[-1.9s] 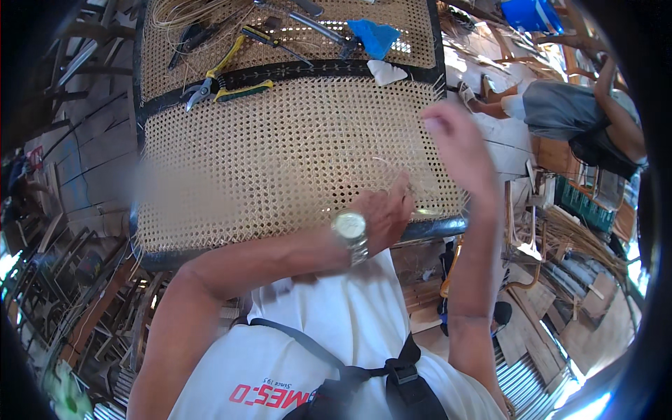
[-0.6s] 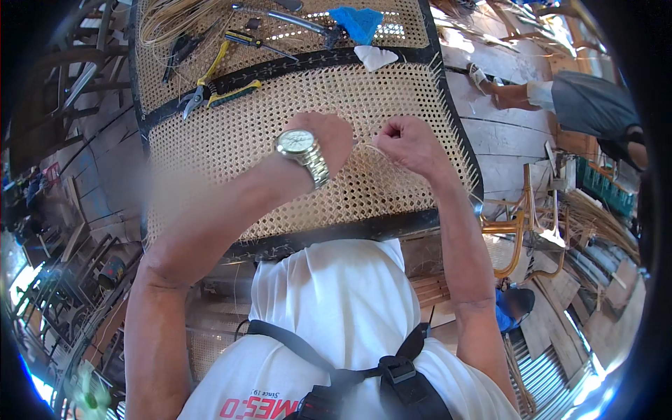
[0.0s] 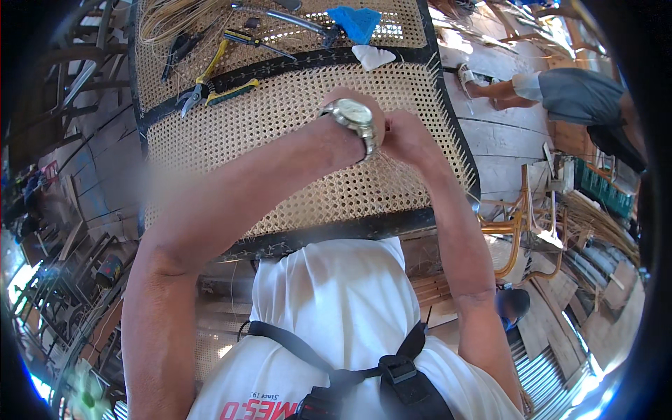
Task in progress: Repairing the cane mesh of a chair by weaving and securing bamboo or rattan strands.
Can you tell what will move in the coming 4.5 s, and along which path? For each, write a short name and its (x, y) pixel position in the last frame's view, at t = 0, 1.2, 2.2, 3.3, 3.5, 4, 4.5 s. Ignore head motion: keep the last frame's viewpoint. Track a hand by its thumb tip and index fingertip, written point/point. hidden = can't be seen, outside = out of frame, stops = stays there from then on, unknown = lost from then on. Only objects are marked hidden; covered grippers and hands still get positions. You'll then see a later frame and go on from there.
thin rattan strand: hidden (331, 111) (359, 139) (353, 137) (310, 110) (365, 144) (359, 136)
left hand: (359, 132)/(353, 128) (320, 107)/(292, 106) (341, 137)/(332, 139) (309, 95)/(281, 95) (275, 79)/(247, 78) (330, 122)/(319, 123) (324, 128)/(320, 133)
right hand: (366, 134)/(377, 135) (343, 113)/(341, 118) (365, 138)/(373, 138) (364, 145)/(368, 140) (358, 146)/(362, 132) (357, 125)/(365, 128) (357, 124)/(366, 126)

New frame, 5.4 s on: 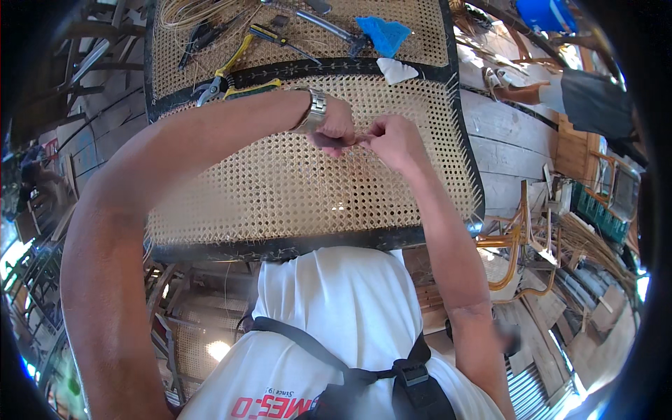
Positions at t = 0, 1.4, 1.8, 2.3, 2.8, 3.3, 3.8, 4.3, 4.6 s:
metal tweezers: (350, 140) (339, 112) (347, 115) (358, 120) (294, 69) (187, 67) hidden hidden hidden
thin rattan strand: (366, 146) (379, 161) (372, 154) (388, 156) (339, 125) (284, 90) hidden hidden hidden
yellow-handled pruning shears: (225, 79) (225, 79) (225, 79) (225, 79) (225, 79) (225, 79) (225, 77) (248, 62) (185, 73)
left hand: (351, 144)/(342, 150) (339, 118)/(319, 113) (317, 98)/(303, 87) (352, 133)/(336, 123) (294, 85)/(271, 80) (196, 80)/(182, 79) (224, 103)/(217, 98) (254, 76)/(254, 73) (204, 86)/(200, 84)
right hand: (365, 142)/(374, 137) (380, 152)/(393, 160) (378, 157)/(386, 156) (384, 157)/(385, 157) (384, 170)/(385, 158) (310, 204)/(316, 162) (321, 215)/(325, 182) (333, 206)/(338, 184) (332, 208)/(338, 181)

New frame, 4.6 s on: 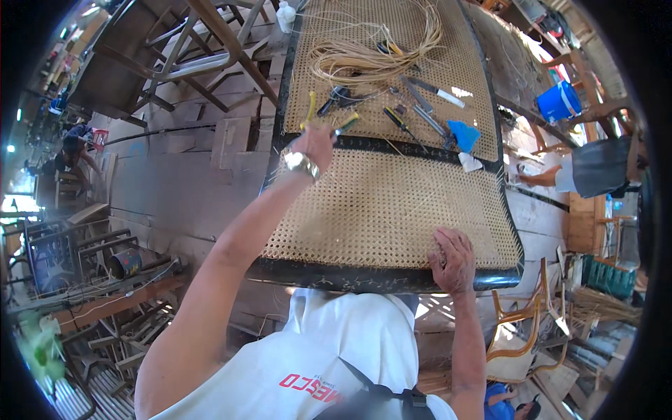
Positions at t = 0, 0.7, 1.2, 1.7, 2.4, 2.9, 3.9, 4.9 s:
metal tweezers: hidden hidden hidden (429, 200) (426, 198) (418, 197) (412, 193) hidden
thin rattan strand: hidden (379, 147) (472, 221) (443, 206) (445, 209) (444, 204) (441, 203) (435, 188)
yellow-handled pruning shears: (326, 122) (349, 110) stops
left hand: (334, 140)/(328, 137) (384, 176)/(367, 179) (459, 243)/(452, 237) (428, 196)/(416, 202) (432, 203)/(431, 209) (430, 203)/(423, 208) (420, 199)/(413, 200) (418, 178)/(403, 168)
right hand: (430, 252)/(438, 232) (433, 201)/(437, 194) (521, 175)/(515, 173) (459, 206)/(455, 208) (462, 206)/(462, 208) (451, 209)/(452, 208) stops

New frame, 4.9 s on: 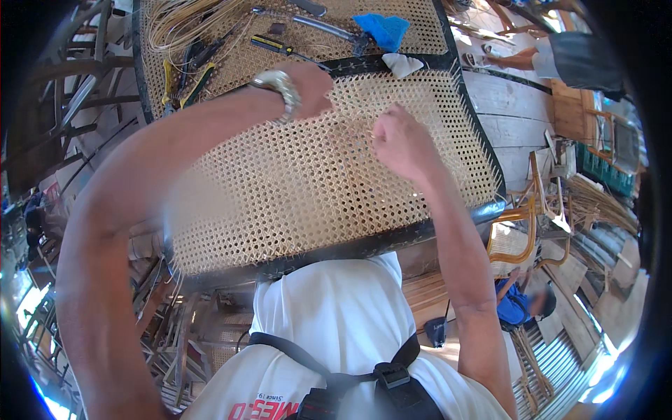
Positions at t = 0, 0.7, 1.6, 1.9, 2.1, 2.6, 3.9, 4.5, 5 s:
metal tweezers: hidden (306, 128) (334, 128) (341, 100) (347, 78) (344, 105) (352, 105) hidden hidden
thin rattan strand: (359, 113) (358, 124) (357, 126) (320, 105) (338, 116) (385, 149) (387, 137) (273, 94) (273, 94)
left hand: (332, 107)/(307, 100) (346, 122)/(330, 132) (356, 129)/(334, 135) (281, 78)/(257, 68) (349, 100)/(319, 93) (348, 122)/(322, 111) (353, 121)/(333, 112) (182, 40)/(169, 32) (222, 211)/(213, 204)
right hand: (382, 135)/(388, 136) (368, 123)/(381, 126) (364, 128)/(369, 123) (368, 125)/(378, 124) (383, 124)/(397, 128) (387, 137)/(406, 148) (383, 139)/(385, 135) (380, 150)/(386, 133) (407, 84)/(409, 86)

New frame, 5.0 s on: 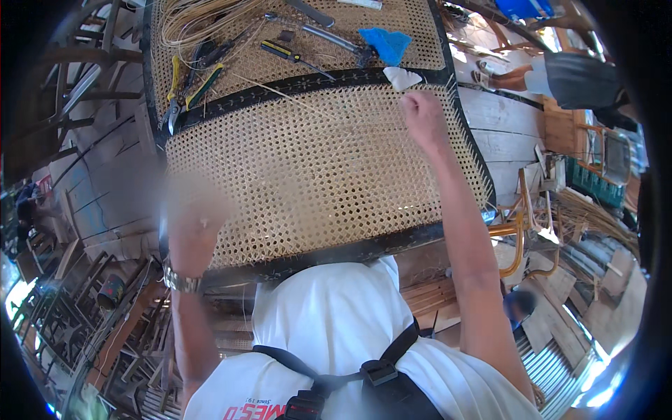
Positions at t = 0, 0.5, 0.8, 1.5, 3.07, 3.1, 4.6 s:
metal tweezers: hidden hidden (224, 202) hidden (343, 133) (345, 132) (337, 128)
thin rattan strand: (289, 99) (289, 99) (289, 99) (368, 74) (362, 134) (362, 134) (352, 132)
left hand: (223, 210)/(214, 203) (224, 227)/(219, 226) (226, 209)/(221, 217) outside (335, 134)/(328, 135) (334, 132)/(326, 134) (319, 128)/(312, 126)
right hand: (405, 98)/(406, 100) (300, 158)/(307, 142) (338, 130)/(341, 124) (364, 101)/(360, 101) (379, 127)/(377, 126) (378, 128)/(375, 126) (349, 126)/(361, 125)

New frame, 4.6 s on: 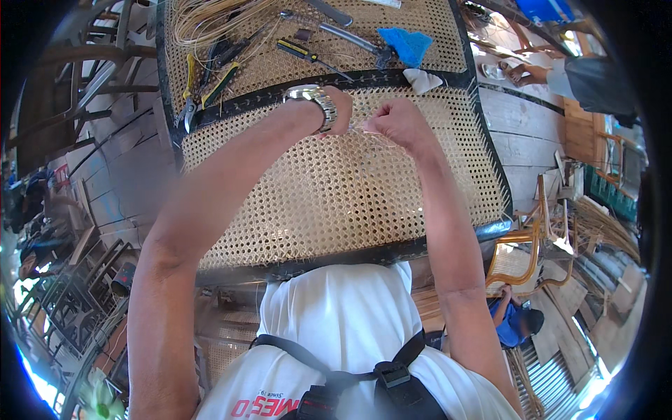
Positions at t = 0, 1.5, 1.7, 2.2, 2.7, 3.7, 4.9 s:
metal tweezers: (355, 129) (335, 100) (340, 120) hidden hidden (337, 95) (329, 59)
thin rattan strand: (370, 133) (363, 119) (359, 128) (357, 125) (319, 104) (355, 164) (364, 155)
left hand: (336, 128)/(329, 126) (338, 99)/(316, 100) (338, 120)/(323, 116) (336, 122)/(324, 118) (270, 78)/(250, 77) (326, 111)/(316, 104) (325, 75)/(316, 73)
right hand: (367, 127)/(379, 127) (363, 109)/(377, 111) (360, 119)/(377, 121) (363, 118)/(374, 121) (360, 126)/(364, 125) (374, 120)/(375, 117) (377, 132)/(385, 137)

